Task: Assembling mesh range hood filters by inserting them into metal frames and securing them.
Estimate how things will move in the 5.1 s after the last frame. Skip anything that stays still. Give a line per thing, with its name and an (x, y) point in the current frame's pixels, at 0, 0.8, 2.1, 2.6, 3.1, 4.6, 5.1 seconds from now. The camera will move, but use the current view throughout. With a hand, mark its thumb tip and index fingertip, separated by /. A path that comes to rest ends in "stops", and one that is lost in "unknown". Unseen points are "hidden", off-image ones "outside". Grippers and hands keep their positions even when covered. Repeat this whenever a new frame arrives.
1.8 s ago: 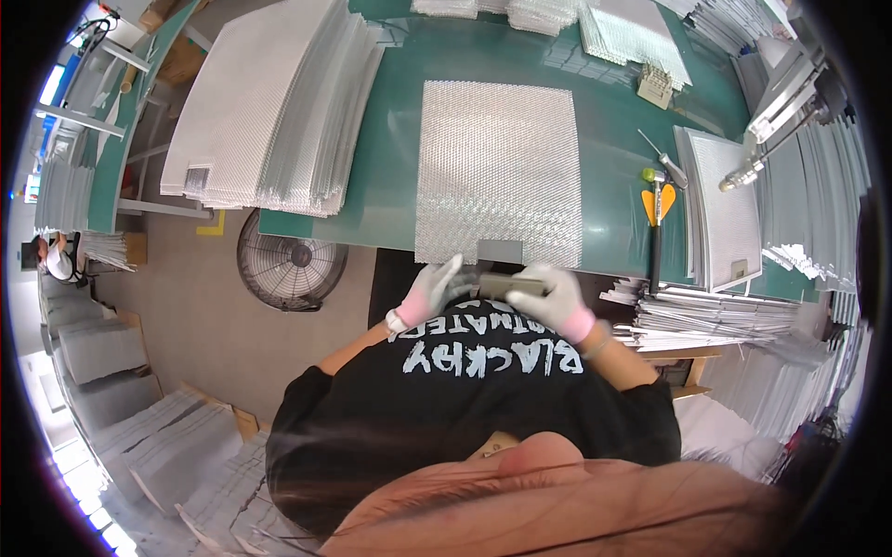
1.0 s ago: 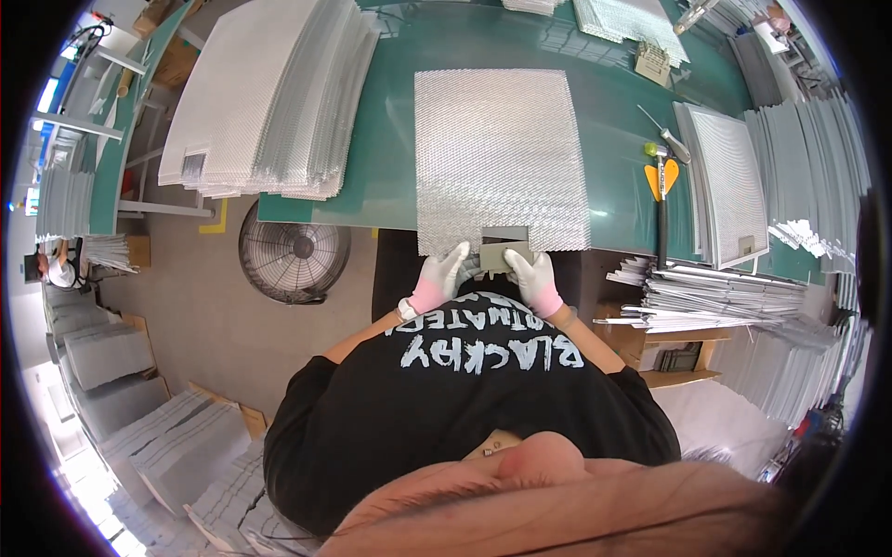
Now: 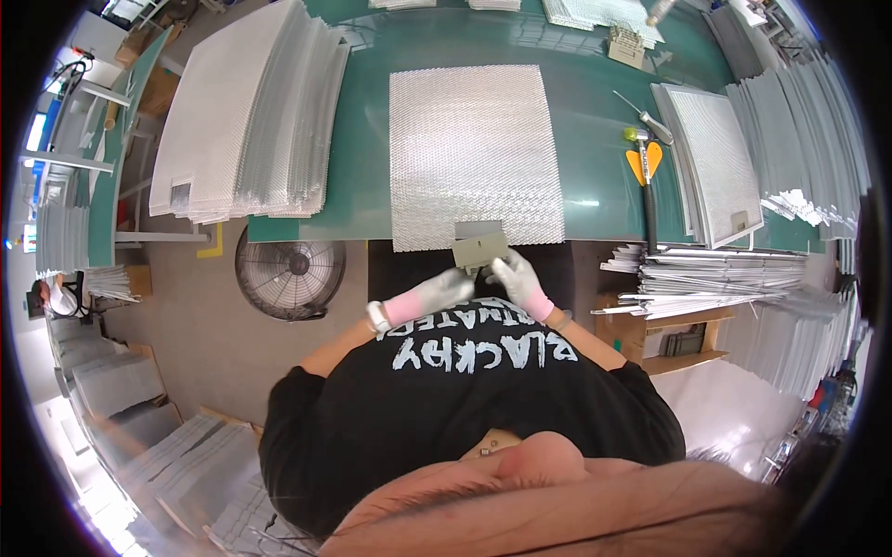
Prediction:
silver mesh filter sheet: (474, 155) (492, 174) (496, 119) (496, 119) (496, 119) (490, 98) (476, 109)
beige plastic latch: (479, 251) (538, 263) (499, 180) (499, 180) (499, 180) (474, 153) (477, 168)
aluminum frame strip: hidden hidden hidden hidden (473, 270) (552, 284) (569, 274)
left hand: (463, 286)/(469, 279) (528, 245)/(542, 211) (527, 287)/(537, 283) (528, 283)/(535, 278) (253, 212)/(303, 203) (549, 156)/(563, 175) (542, 180)/(562, 186)
right hand: (494, 253)/(484, 256) (541, 248)/(534, 249) (654, 297)/(653, 293) (605, 291)/(602, 282) (663, 291)/(649, 272) (565, 215)/(570, 183) (549, 158)/(547, 152)

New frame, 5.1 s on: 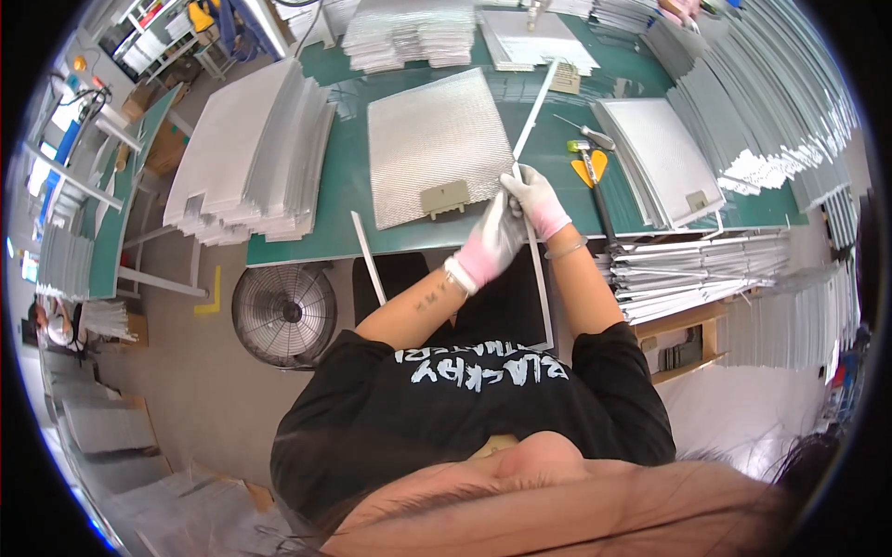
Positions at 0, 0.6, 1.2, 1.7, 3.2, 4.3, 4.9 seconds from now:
silver mesh filter sheet: (439, 146) (444, 136) (398, 85) outside (433, 21) (418, 54) (421, 85)
beige plastic latch: (445, 198) (459, 191) (417, 192) (421, 91) (426, 122) (427, 166) (426, 172)
aluminum frame strip: (538, 278) (541, 280) (529, 240) (518, 162) (520, 167) (522, 152) (528, 141)
left hand: (497, 194)/(517, 197) (383, 205)/(381, 181) (285, 210)/(299, 190) (319, 111)/(312, 104) (223, 146)/(179, 132) (322, 157)/(309, 114) (315, 147)/(304, 128)
right hand: (503, 177)/(503, 175) (524, 185)/(524, 175) (527, 149)/(524, 139) (519, 84)/(531, 90) (531, 114)/(544, 128) (534, 124)/(528, 99) (544, 96)/(549, 97)

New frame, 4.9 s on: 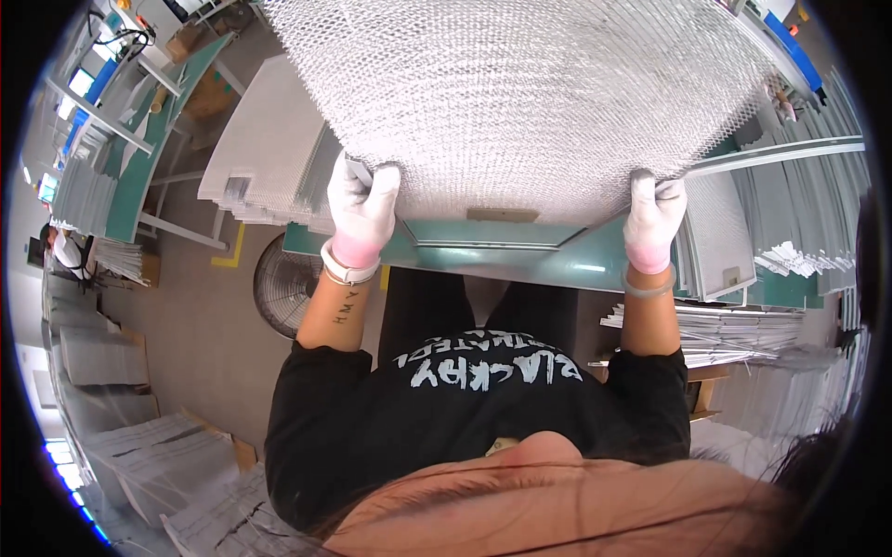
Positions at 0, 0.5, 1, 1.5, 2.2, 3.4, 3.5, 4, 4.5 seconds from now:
silver mesh filter sheet: (513, 118) (507, 167) (502, 162) (505, 168) (497, 176) (507, 320) (509, 321) (506, 343) (505, 347)
beige plastic latch: (502, 214) (493, 237) (494, 235) (493, 237) (490, 235) (492, 237) (499, 238) hidden hidden
aluminum frame strip: (613, 219) (618, 207) (612, 204) (618, 212) (614, 205) (605, 275) (608, 279) (601, 306) (601, 322)
left hand: (391, 167)/(380, 142) (412, 212)/(404, 188) (405, 176)/(399, 138) (384, 137)/(370, 121) (381, 166)/(371, 143) (379, 322)/(468, 303) (448, 306)/(492, 271) (489, 286)/(509, 256) (491, 290)/(511, 261)
right hand: (634, 165)/(637, 167) (588, 206)/(593, 188) (587, 202)/(582, 193) (635, 160)/(634, 146) (637, 164)/(634, 147) (643, 337)/(632, 330) (638, 342)/(631, 334) (638, 347)/(615, 315) (641, 220)/(660, 206)

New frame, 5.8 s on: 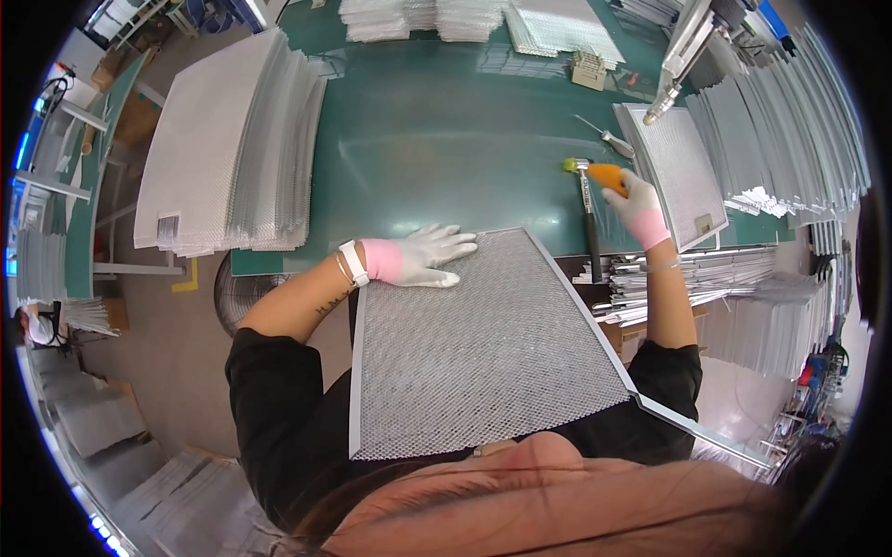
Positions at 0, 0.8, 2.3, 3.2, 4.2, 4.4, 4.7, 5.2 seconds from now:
silver mesh filter sheet: (477, 338) (487, 348) (476, 365) (480, 324) (482, 147) (484, 145) stops
beige plastic latch: hidden hidden hidden (465, 236) (470, 216) (472, 216) (474, 213) (480, 216)
aluminum frame strip: (577, 302) (604, 314) (599, 335) (585, 297) (595, 177) (594, 176) (598, 175) (606, 178)
orange plastic scraper: (608, 177) hidden (480, 252) (624, 219) stops
left hand: (455, 282)/(474, 244) (458, 286)/(476, 245) (460, 299)/(480, 268) (344, 395)/(394, 367) (349, 118)/(339, 99) (350, 113)/(341, 93) (348, 122)/(338, 102) (348, 124)/(341, 108)
right hand: (607, 188)/(613, 181) (497, 247)/(492, 240) (483, 262)/(491, 256) (597, 343)/(571, 303) (639, 124)/(624, 105) (628, 111)/(634, 89) (616, 105)/(621, 95) (616, 112)/(695, 78)

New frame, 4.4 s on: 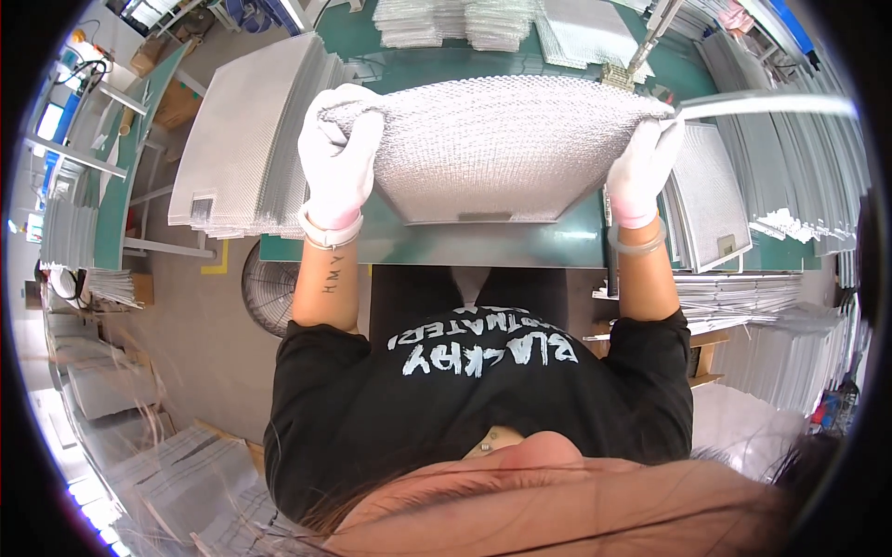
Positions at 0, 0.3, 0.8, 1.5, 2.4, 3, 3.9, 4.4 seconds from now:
silver mesh filter sheet: (498, 150) (499, 154) (500, 153) (485, 177) (458, 170) (471, 175) (476, 183) (492, 173)
beige plastic latch: (484, 217) (484, 214) (488, 217) (483, 233) (456, 242) (461, 243) (479, 236) hidden
aluminum frame strip: (604, 184) (606, 183) (612, 185) (596, 211) (598, 206) (605, 209) (584, 218) (583, 71)
left hand: (374, 116)/(366, 97) (372, 123)/(362, 105) (371, 126)/(365, 110) (386, 142)/(383, 133) (365, 108)/(338, 84) (366, 116)/(347, 95) (394, 157)/(369, 109) (478, 127)/(451, 96)
right hand: (643, 122)/(650, 100) (630, 115)/(635, 105) (628, 121)/(708, 87) (603, 142)/(566, 117) (542, 126)/(460, 83) (486, 123)/(448, 81) (405, 128)/(416, 104) (568, 119)/(574, 96)

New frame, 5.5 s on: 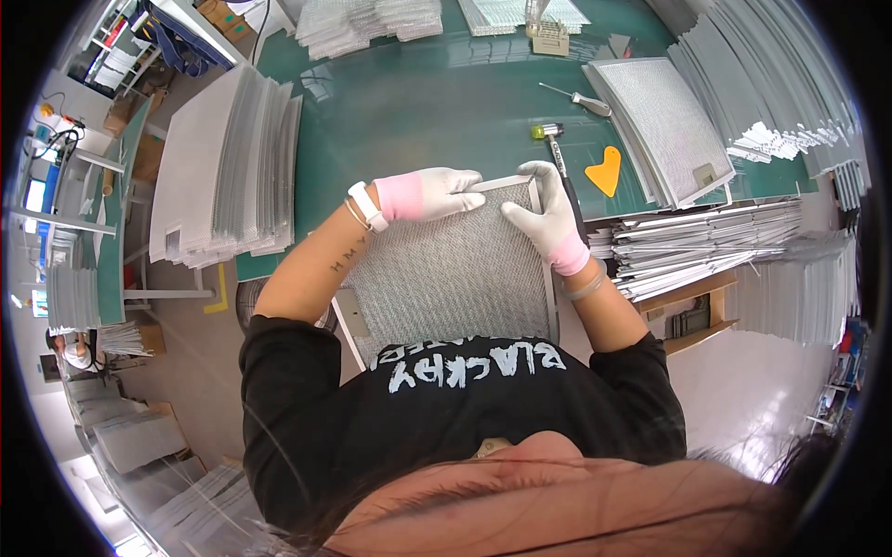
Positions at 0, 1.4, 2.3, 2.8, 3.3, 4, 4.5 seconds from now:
silver mesh filter sheet: (449, 276) (445, 267) (443, 274) (442, 269) (443, 267) (441, 267) (438, 234)
beige plastic latch: (351, 311) (365, 308) (368, 306) (364, 306) (363, 304) (356, 299) (346, 270)
aluminum frame strip: (549, 285) (537, 243) (532, 224) (549, 274) (539, 245) (547, 276) (546, 233)
orange plastic scraper: (605, 171) (607, 171) (421, 212) (467, 195) (598, 164) stops
left hand: (487, 201)/(475, 199) (464, 174)/(469, 182) (466, 172)/(468, 186) (463, 178)/(465, 183) (474, 193)/(478, 189) (488, 186)/(482, 192) (480, 149)/(470, 144)
right hand: (507, 208)/(520, 170) (601, 158)/(612, 143) (439, 230)/(427, 211) (492, 212)/(474, 192) (604, 183)/(600, 154) (519, 198)/(529, 198) (515, 171)/(517, 151)

